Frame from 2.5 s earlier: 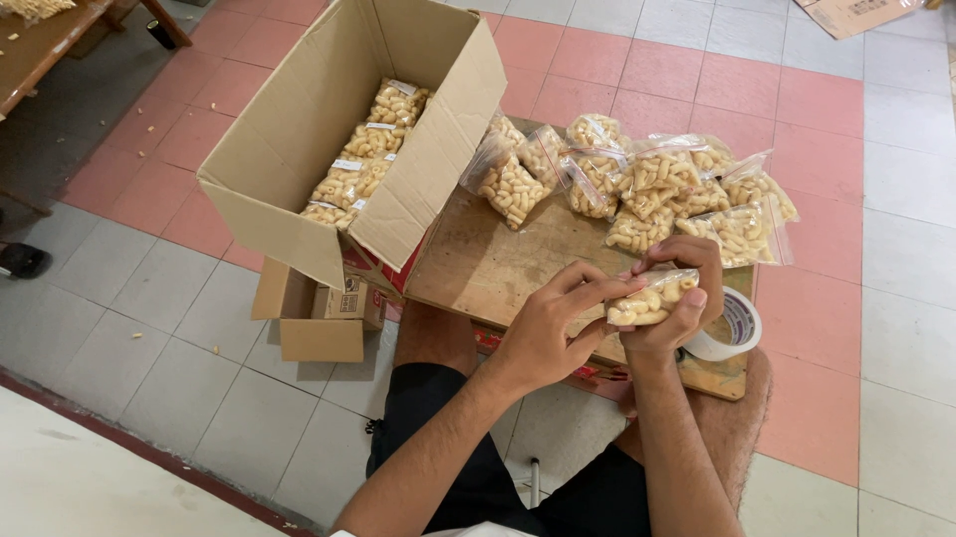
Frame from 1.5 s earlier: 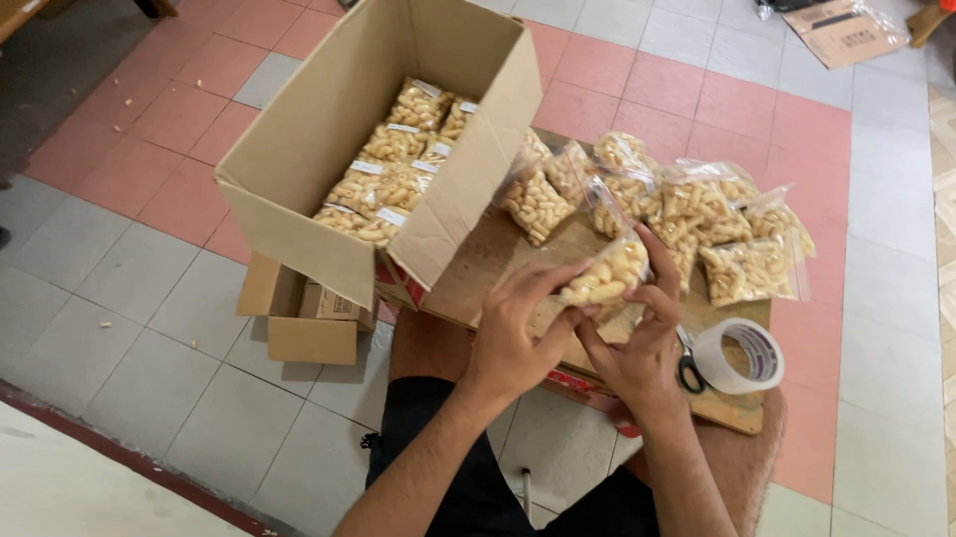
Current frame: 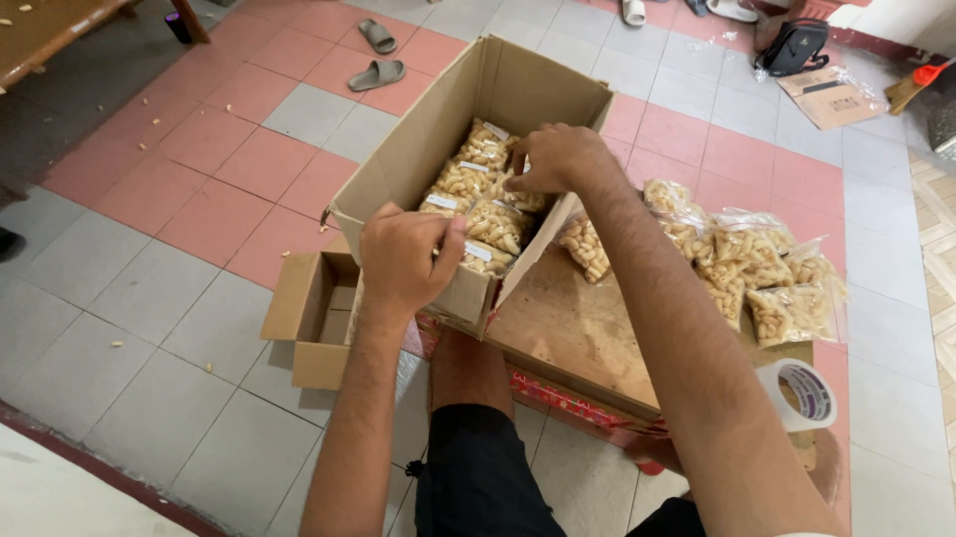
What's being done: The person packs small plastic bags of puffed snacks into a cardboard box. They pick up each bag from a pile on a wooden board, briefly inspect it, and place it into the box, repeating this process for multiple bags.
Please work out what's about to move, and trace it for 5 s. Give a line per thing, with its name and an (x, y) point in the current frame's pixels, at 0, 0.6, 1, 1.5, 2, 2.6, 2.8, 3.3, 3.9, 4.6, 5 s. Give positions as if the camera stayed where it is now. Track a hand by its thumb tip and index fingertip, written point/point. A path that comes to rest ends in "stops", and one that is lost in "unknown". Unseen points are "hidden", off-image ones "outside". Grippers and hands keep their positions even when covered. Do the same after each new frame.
clear bag of puffed snacks: (586, 248) (586, 248) (586, 248) (586, 248) (586, 248) (586, 248) (587, 250) (638, 243) (649, 247) (655, 288) (658, 294)
left hand: (460, 220)/(438, 259) (452, 236)/(441, 255) (446, 233)/(439, 250) (448, 233)/(438, 252) (448, 235)/(438, 251) (444, 233)/(432, 253) (442, 232)/(433, 252) (440, 231)/(430, 252) (438, 233)/(428, 253) (450, 224)/(434, 248) (654, 366)/(638, 364)
right hand: (501, 184)/(521, 175) (522, 188)/(523, 178) (520, 171)/(523, 163) (524, 153)/(527, 148) (593, 181)/(564, 155) (574, 279)/(591, 235) (579, 281)/(602, 237) (627, 267)/(676, 234) (675, 276)/(684, 246) (671, 301)/(687, 285) (677, 298)/(706, 280)

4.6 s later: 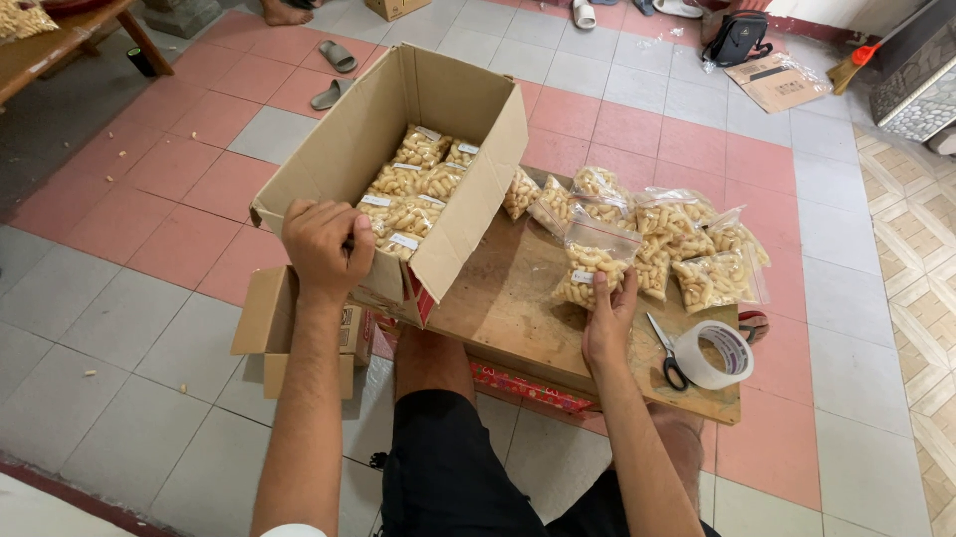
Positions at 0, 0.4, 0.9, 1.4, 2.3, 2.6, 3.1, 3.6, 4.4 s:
clear bag of puffed snacks: (595, 268) (594, 273) (581, 272) (573, 276) (566, 282) (568, 282) (565, 286) stops
left hand: (365, 215)/(358, 240) (558, 327)/(548, 329) (582, 288)/(572, 266) (569, 276)/(561, 267) (572, 282)/(562, 277) (576, 283)/(566, 285) (565, 278)/(563, 289) (561, 271)/(557, 293) (546, 271)/(558, 259)
right hand: (606, 279)/(622, 262) (608, 274)/(635, 256) (586, 278)/(597, 257) (584, 274)/(585, 267) (570, 274)/(572, 273) (576, 275)/(575, 283) (593, 271)/(576, 284) (594, 271)/(575, 283) (595, 273)/(584, 260)

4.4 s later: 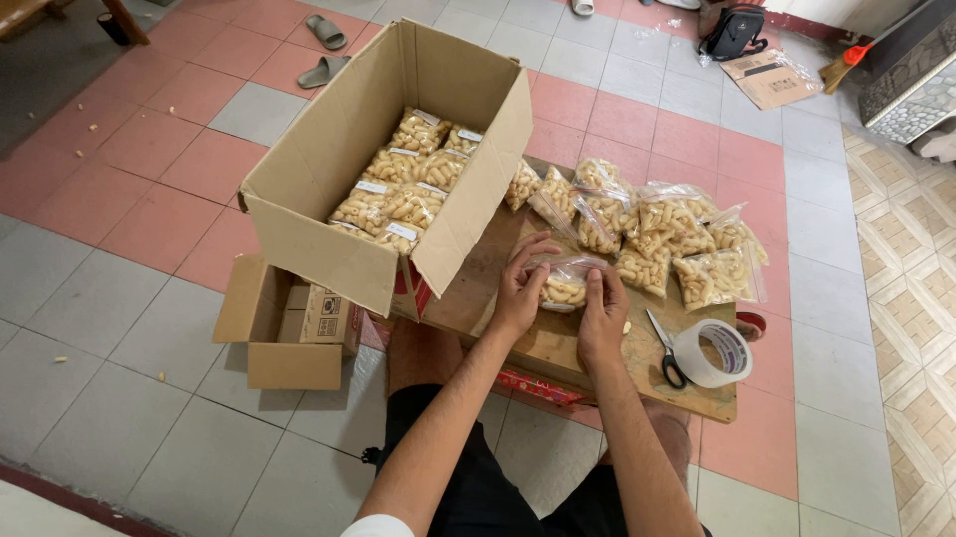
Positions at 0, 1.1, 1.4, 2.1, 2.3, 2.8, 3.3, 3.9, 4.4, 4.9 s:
clear bag of puffed snacks: (565, 285) (565, 292) (585, 280) (593, 277) (584, 278) (581, 294) (591, 297) (580, 296) (581, 298) (599, 283)
left hand: (548, 265)/(561, 253) (556, 263)/(556, 271) (568, 277)/(569, 265) (579, 291)/(580, 260) (582, 294)/(582, 261) (590, 312)/(587, 279) (589, 321)/(589, 287) (585, 312)/(584, 278) (587, 317)/(584, 281) (564, 282)/(567, 270)
right hand: (598, 269)/(587, 254) (551, 312)/(578, 280) (561, 303)/(600, 274) (580, 297)/(624, 261) (570, 306)/(609, 263) (567, 307)/(610, 267) (562, 300)/(622, 265) (559, 301)/(602, 257) (558, 301)/(602, 260) (562, 285)/(609, 247)

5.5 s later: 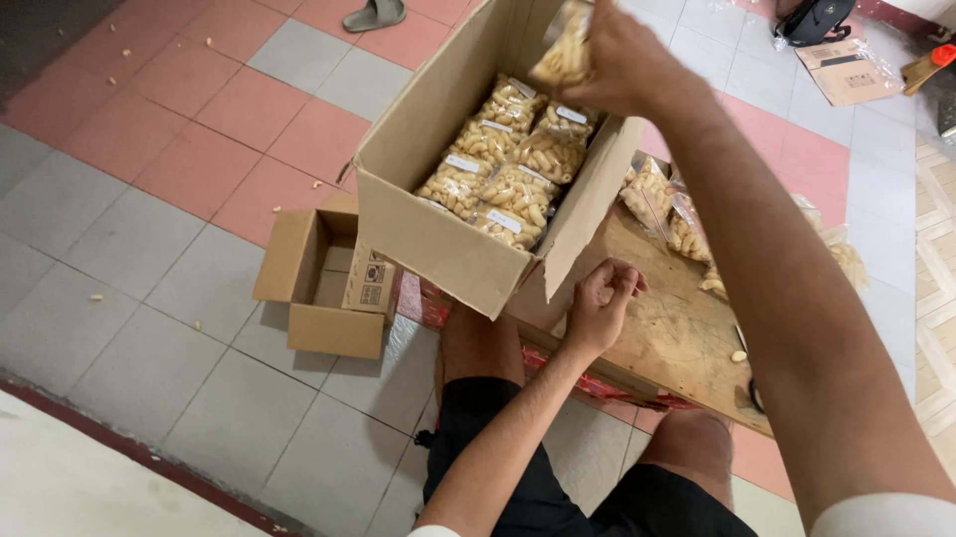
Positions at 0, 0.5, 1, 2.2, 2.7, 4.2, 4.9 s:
clear bag of puffed snacks: (565, 49) (569, 103) (567, 108) stops
clear bag of puffed snacks: (772, 224) (772, 224) (772, 224) (772, 224) (787, 223) (660, 287) (671, 300)
left hand: (635, 272)/(640, 284) (577, 259)/(597, 267) (554, 255)/(568, 255) (578, 245)/(586, 259) (602, 250)/(609, 268) (662, 294)/(656, 282) (673, 305)/(667, 299)
right hand: (562, 99)/(580, 31) (563, 137)/(579, 35) (568, 137)/(569, 65) (744, 257)/(740, 241) (739, 245)/(775, 203) (686, 307)/(677, 295) (688, 312)/(678, 303)

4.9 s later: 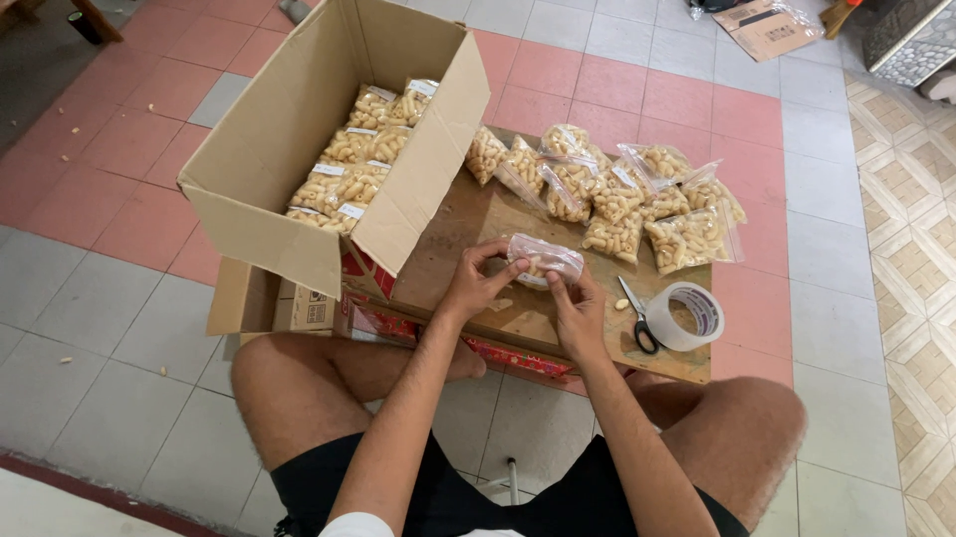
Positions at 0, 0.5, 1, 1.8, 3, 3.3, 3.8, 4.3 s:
left hand: (534, 265)/(529, 261) (527, 259)/(525, 261) (528, 256)/(525, 258) (526, 253)/(516, 267) (530, 264)/(508, 237) (527, 258)/(505, 229) (549, 294)/(536, 249) (546, 277)/(534, 238)
right hand: (549, 269)/(540, 263) (561, 268)/(547, 258) (560, 269)/(571, 248) (560, 272)/(544, 252) (526, 289)/(544, 247) (523, 288)/(539, 249) (536, 288)/(551, 255) (541, 271)/(560, 253)

